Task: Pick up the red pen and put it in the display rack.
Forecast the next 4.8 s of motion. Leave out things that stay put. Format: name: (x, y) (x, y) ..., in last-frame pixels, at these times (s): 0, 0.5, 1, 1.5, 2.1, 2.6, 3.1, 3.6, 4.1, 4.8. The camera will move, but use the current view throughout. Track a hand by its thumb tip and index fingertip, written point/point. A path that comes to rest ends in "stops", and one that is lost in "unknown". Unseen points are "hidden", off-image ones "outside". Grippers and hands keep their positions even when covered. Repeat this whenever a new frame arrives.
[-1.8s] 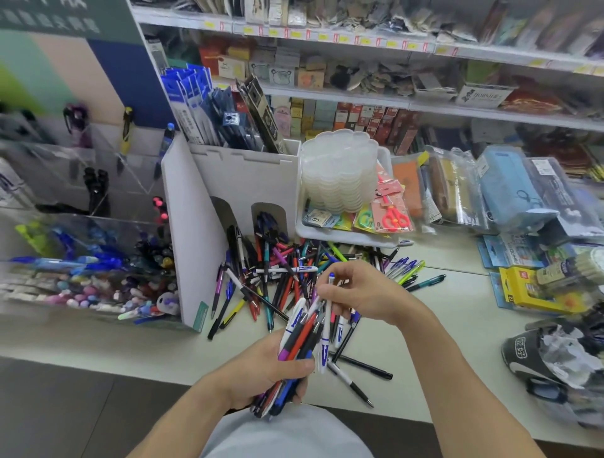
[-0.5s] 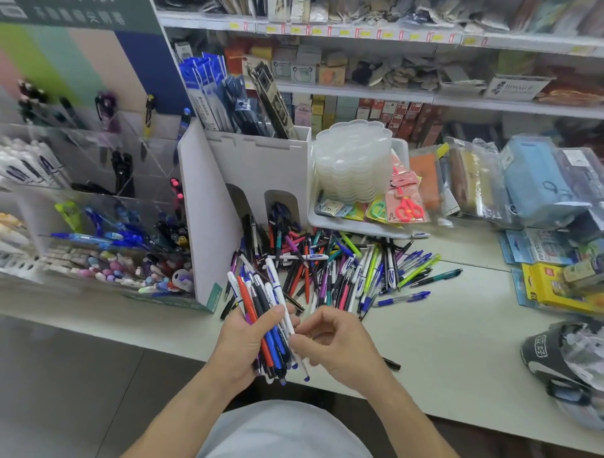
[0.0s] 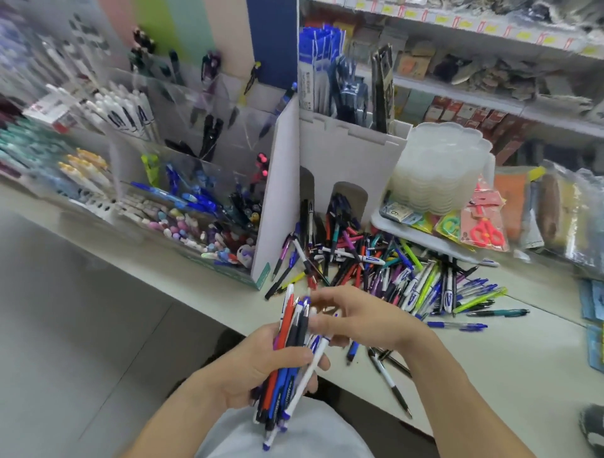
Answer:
bunch of assorted pens: (286, 364) (199, 317) (127, 285) (136, 284) (166, 285) (105, 230) (43, 172) (58, 163) (76, 165) (84, 176)
red pen: (279, 354) (195, 311) (128, 280) (137, 276) (172, 281) (104, 226) (39, 167) (56, 158) (73, 160) (82, 171)
bunch of white pens with blue tips: (307, 378) (212, 320) (151, 283) (154, 285) (202, 289) (163, 233) (121, 102) (110, 73) (132, 101) (114, 101)
left hand: (318, 355)/(322, 340) (220, 314)/(239, 300) (149, 281)/(160, 277) (161, 278)/(171, 272) (191, 289)/(192, 281) (129, 209)/(155, 224) (70, 143)/(87, 156) (72, 134)/(100, 159) (92, 138)/(114, 160) (98, 149)/(120, 171)
right hand: (306, 317)/(300, 314) (226, 283)/(234, 277) (167, 258)/(163, 263) (174, 238)/(184, 270) (189, 232)/(194, 239) (194, 174)/(186, 191) (136, 40)/(125, 51) outside/(125, 23) (129, 54)/(145, 62) (96, 63)/(113, 62)

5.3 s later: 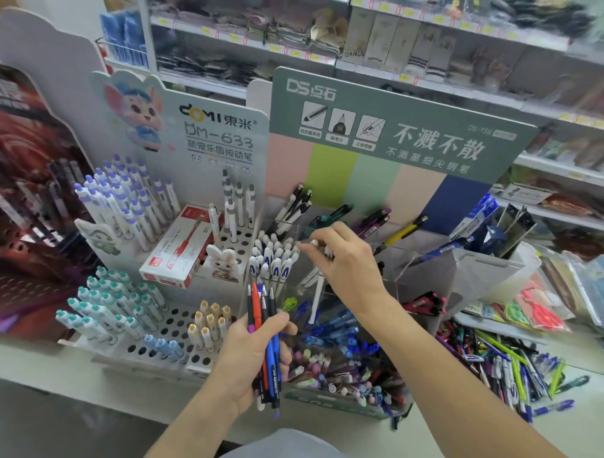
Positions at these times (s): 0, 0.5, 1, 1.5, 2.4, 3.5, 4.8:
bunch of assorted pens: (264, 346) (284, 330) (283, 300) (278, 312) (255, 356) (273, 389) (353, 429)
red pen: (259, 340) (284, 325) (288, 300) (279, 312) (255, 346) (263, 377) (351, 429)
blue pens with black grips: hidden hidden hidden hidden hidden (292, 403) (374, 442)
white pen with blue clip: hidden hidden hidden hidden hidden (272, 379) (363, 425)
purple and black pen: hidden hidden hidden hidden hidden (258, 361) (336, 412)
left hand: (287, 313)/(292, 328) (313, 321)/(297, 317) (310, 299)/(297, 301) (301, 315)/(291, 317) (279, 352)/(269, 348) (294, 362)/(310, 370) (378, 428)/(371, 397)
right hand: (304, 245)/(315, 240) (317, 245)/(323, 243) (306, 279)/(310, 253) (329, 307)/(336, 303) (316, 311)/(317, 310) (326, 296)/(327, 290) (376, 399)/(386, 379)

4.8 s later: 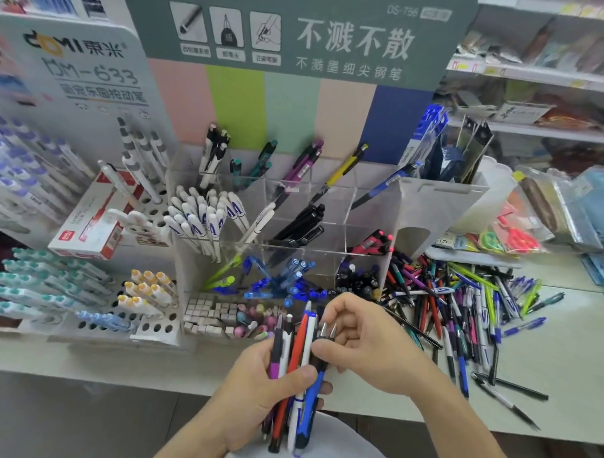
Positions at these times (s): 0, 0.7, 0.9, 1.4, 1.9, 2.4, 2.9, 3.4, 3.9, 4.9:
bunch of assorted pens: (293, 378) (263, 352) (252, 325) (256, 280) (278, 272) (308, 263) (317, 260) (308, 305) (299, 337) (188, 324)
red pen: (290, 378) (255, 347) (243, 321) (241, 281) (271, 263) (293, 257) (303, 254) (292, 290) (281, 327) (176, 328)
blue pens with black grips: (312, 387) (329, 288) (295, 277) (288, 261) (326, 279) (413, 158) (389, 171) (379, 167) stops
white pen with blue clip: (303, 373) hidden hidden hidden (288, 253) (307, 261) (319, 269) (318, 310) (316, 340) (262, 199)
translucent blue pen: hidden hidden hidden hidden hidden hidden hidden (306, 317) (305, 338) (193, 320)
purple and black pen: (275, 364) hidden hidden hidden hidden hidden hidden hidden hidden (190, 339)
left hand: (315, 374)/(315, 344) (298, 346)/(290, 336) (293, 299)/(288, 303) (291, 253)/(296, 264) (332, 259)/(337, 270) (332, 234)/(339, 227) (344, 211)/(351, 230) (321, 271)/(338, 286) (324, 324)/(334, 326) (195, 293)/(202, 283)
right hand: (313, 347)/(325, 326) (365, 296)/(372, 297) (327, 326)/(336, 310) (299, 278)/(305, 279) (324, 237)/(330, 245) (424, 160)/(425, 146) (402, 171)/(397, 150) (325, 304)/(332, 269) (315, 321)/(320, 287) (283, 197)/(286, 183)

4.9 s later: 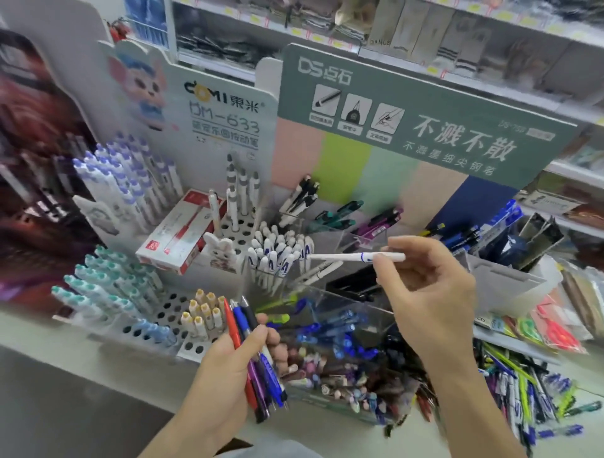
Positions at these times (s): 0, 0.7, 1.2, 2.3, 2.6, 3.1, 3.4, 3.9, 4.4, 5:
bunch of assorted pens: (253, 357) (263, 365) (276, 364) (259, 371) (249, 365) (246, 369) (266, 362) (255, 359) hidden hidden
red pen: (242, 359) (251, 367) (266, 364) (250, 367) (238, 363) (235, 365) (257, 361) (247, 358) (253, 362) (285, 327)
pair of white and black pens: hidden (277, 343) (375, 333) (358, 297) (342, 184) (301, 203) (295, 204) (303, 197) stops
translucent blue pen: (259, 354) (269, 367) (282, 368) (269, 374) (259, 365) (262, 364) (298, 354) (297, 333) (318, 318) hidden
purple and black pen: (253, 373) (266, 384) (268, 379) (254, 376) (248, 366) (252, 371) (270, 363) (259, 363) (260, 363) (296, 334)
left hand: (266, 328)/(271, 318) (278, 343)/(292, 330) (298, 348)/(302, 320) (289, 349)/(298, 338) (265, 328)/(290, 324) (254, 322)/(280, 335) (278, 326)/(296, 328) (278, 322)/(290, 318) (266, 338)/(278, 327) (292, 306)/(315, 309)
right hand: (376, 258)/(384, 247) (282, 390)/(301, 365) (399, 332)/(384, 336) (385, 289)/(384, 280) (365, 176)/(368, 166) (306, 187)/(307, 181) (301, 190)/(298, 174) (312, 344)/(309, 332) (324, 314)/(335, 307) (313, 362)/(324, 349)

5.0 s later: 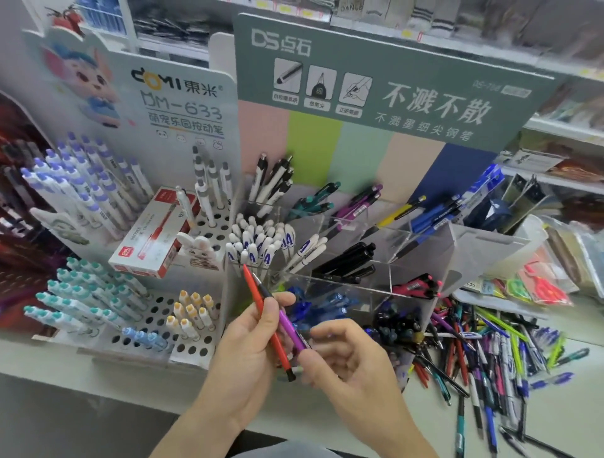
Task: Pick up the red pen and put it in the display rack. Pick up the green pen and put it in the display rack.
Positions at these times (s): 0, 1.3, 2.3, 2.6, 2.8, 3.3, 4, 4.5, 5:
red pen: (268, 322) (354, 245) (427, 290) (373, 307) (353, 309) (434, 278) (381, 271) stops
purple and black pen: (286, 324) (351, 207) (351, 207) (351, 207) (351, 207) (351, 207) (351, 207) hidden hidden
black pen: (547, 446) (547, 446) (547, 446) (547, 446) (547, 446) (547, 446) (547, 446) (547, 446) (546, 398)
white pen with black grip: hidden hidden hidden hidden hidden outside outside outside (522, 412)
left hand: (273, 299)/(297, 299) (397, 265)/(394, 227) (319, 296)/(318, 275) (279, 323)/(266, 296) (279, 307)/(267, 292) (283, 302)/(270, 280) (438, 322)/(436, 322) (476, 407)/(458, 376) (476, 421)/(459, 387)
right hand: (300, 353)/(310, 338) (381, 265)/(379, 250) (454, 289)/(482, 279) (395, 304)/(418, 294) (369, 308)/(389, 298) (462, 279)/(472, 279) (512, 319)/(515, 313) (503, 454)/(544, 430) (495, 415)/(503, 413)

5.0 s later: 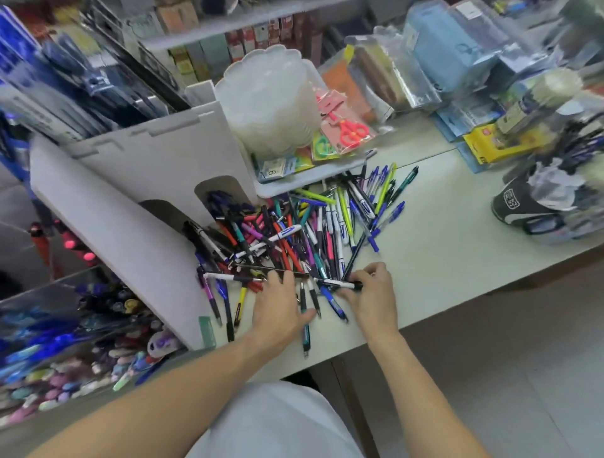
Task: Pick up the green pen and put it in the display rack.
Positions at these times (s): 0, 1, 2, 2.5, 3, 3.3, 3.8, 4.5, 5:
handful of white, pink, teal and black pens: hidden (308, 281) (296, 298) (283, 297) (279, 287) (268, 298) (266, 306) (283, 330) (279, 352)
black pen: (355, 257) (342, 273) stops
left hand: (315, 308)/(292, 286) (307, 277)/(297, 269) (303, 294)/(306, 299) (293, 287)/(290, 300) (278, 277)/(295, 289) (279, 279)/(290, 293) (281, 290)/(280, 301) (312, 321)/(304, 323) (312, 349)/(303, 349)
right hand: (338, 289)/(347, 281) (311, 266)/(332, 260) (307, 284)/(300, 289) (319, 290)/(320, 304) (277, 291)/(278, 302) (268, 301)/(276, 307) (268, 265)/(289, 250) (285, 281)/(283, 271) (280, 305)/(283, 294)

